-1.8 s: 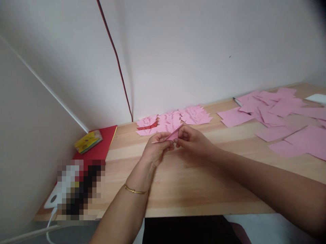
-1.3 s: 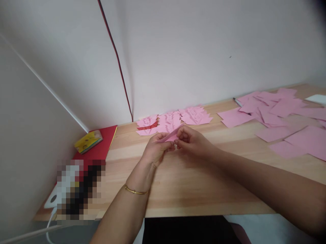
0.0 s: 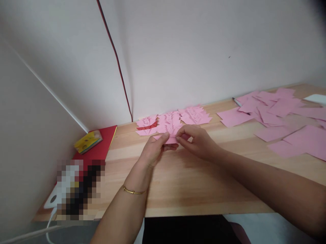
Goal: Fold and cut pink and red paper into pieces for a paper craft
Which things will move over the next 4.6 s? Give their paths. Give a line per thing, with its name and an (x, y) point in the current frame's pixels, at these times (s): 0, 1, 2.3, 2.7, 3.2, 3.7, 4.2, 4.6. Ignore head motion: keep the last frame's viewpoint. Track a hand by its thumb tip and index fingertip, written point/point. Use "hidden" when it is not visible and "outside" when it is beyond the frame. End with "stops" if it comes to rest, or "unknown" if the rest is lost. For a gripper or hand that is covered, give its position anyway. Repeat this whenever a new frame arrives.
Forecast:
pink paper sheet with folds: (172, 138) (170, 136) (169, 135) (173, 134) (173, 135) (173, 138) (175, 150) (174, 152)
left hand: (171, 133)/(175, 138) (179, 144)/(178, 143) (177, 142)/(174, 140) (166, 129)/(173, 139) (182, 140)/(180, 144) (187, 151)/(183, 156) (172, 148)/(175, 150) (166, 151)/(168, 154)
right hand: (179, 139)/(179, 141) (178, 139)/(180, 142) (177, 140)/(178, 142) (179, 134)/(183, 139) (178, 134)/(182, 138) (178, 135)/(181, 139) (177, 147)/(180, 151) (177, 147)/(175, 149)

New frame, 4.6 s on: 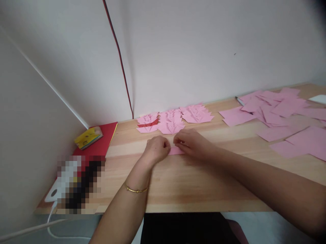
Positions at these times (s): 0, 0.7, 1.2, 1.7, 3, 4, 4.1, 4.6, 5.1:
left hand: (166, 149)/(168, 151) (169, 152)/(170, 154) (170, 151)/(169, 154) (166, 152)/(170, 152) (166, 153)/(165, 153) (162, 153)/(162, 153) (162, 154)/(162, 153) (162, 154)/(163, 153) (164, 153)/(160, 147)
right hand: (178, 144)/(176, 146) (178, 152)/(176, 157) (177, 152)/(177, 153) (181, 151)/(176, 152) (183, 151)/(171, 154) (192, 151)/(190, 158) (192, 149)/(190, 155) (180, 157)/(178, 159) (188, 155)/(185, 161)

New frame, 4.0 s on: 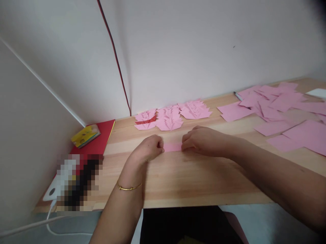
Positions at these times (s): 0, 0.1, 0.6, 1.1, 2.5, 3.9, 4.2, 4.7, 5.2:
pink paper sheet with folds: (173, 146) (173, 146) (169, 146) (169, 146) (172, 148) (169, 129) (170, 130) (167, 127) (167, 128)
left hand: (160, 150)/(161, 150) (161, 151)/(160, 150) (161, 150)/(161, 149) (162, 150)/(158, 144) (170, 146)/(171, 151) (173, 133)/(169, 132) (169, 126)/(164, 132) (171, 131)/(169, 129) (172, 131)/(171, 127)
right hand: (190, 147)/(188, 154) (190, 145)/(188, 151) (178, 153)/(176, 155) (186, 152)/(183, 158) (175, 146)/(176, 149) (180, 132)/(180, 131) (179, 131)/(180, 129) (179, 130)/(182, 130) (177, 131)/(176, 134)

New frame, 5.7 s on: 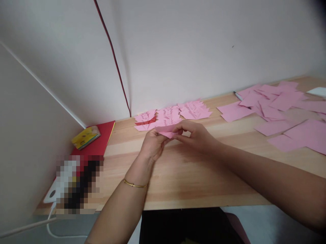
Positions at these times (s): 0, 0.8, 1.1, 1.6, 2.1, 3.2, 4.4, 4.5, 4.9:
pink paper sheet with folds: (168, 131) (167, 130) (167, 132) (167, 131) (166, 131) (172, 146) (175, 148) stops
left hand: (176, 135)/(172, 127) (173, 135)/(171, 129) (174, 133)/(171, 128) (175, 134)/(173, 132) (174, 132)/(174, 131) (167, 135)/(170, 136) (168, 151)/(175, 149) (167, 151)/(173, 146) (168, 153)/(169, 150)
right hand: (175, 136)/(173, 134) (177, 134)/(176, 135) (176, 134)/(176, 138) (177, 132)/(177, 134) (176, 132)/(176, 133) (178, 142)/(180, 147) (181, 152)/(177, 148) stops

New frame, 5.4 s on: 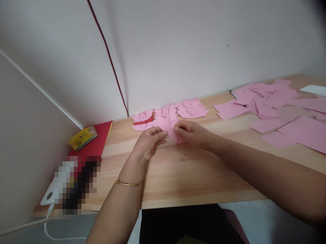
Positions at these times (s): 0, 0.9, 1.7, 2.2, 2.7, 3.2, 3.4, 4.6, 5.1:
pink paper sheet with folds: (170, 131) (169, 131) (163, 124) (167, 125) (167, 126) (168, 124) (169, 124) (169, 125) (173, 131)
left hand: (168, 132)/(163, 133) (169, 133)/(162, 138) (167, 129)/(164, 134) (171, 131)/(167, 135) (170, 132)/(166, 135) (170, 131)/(168, 133) (170, 130)/(168, 133) (170, 132)/(167, 137) (171, 132)/(171, 135)
right hand: (175, 129)/(177, 134) (175, 130)/(173, 131) (172, 131)/(172, 132) (172, 128)/(174, 128) (172, 129)/(174, 125) (171, 130)/(175, 131) (171, 131)/(175, 132) (170, 133)/(175, 136) (171, 133)/(173, 134)

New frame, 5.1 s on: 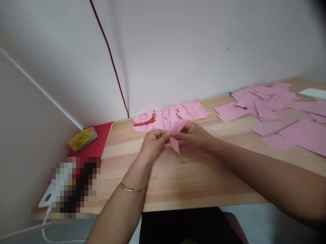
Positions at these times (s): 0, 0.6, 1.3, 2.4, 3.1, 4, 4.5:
left hand: (172, 134)/(172, 137) (170, 134)/(169, 136) (173, 137)/(170, 138) (169, 132)/(165, 134) (169, 132)/(163, 133) (170, 132)/(166, 131) (170, 132)/(168, 133)
right hand: (172, 134)/(174, 135) (175, 126)/(176, 134) (174, 132)/(173, 126) (176, 134)/(171, 135) (174, 139)/(172, 139) (174, 141)/(172, 140) (173, 132)/(175, 133)

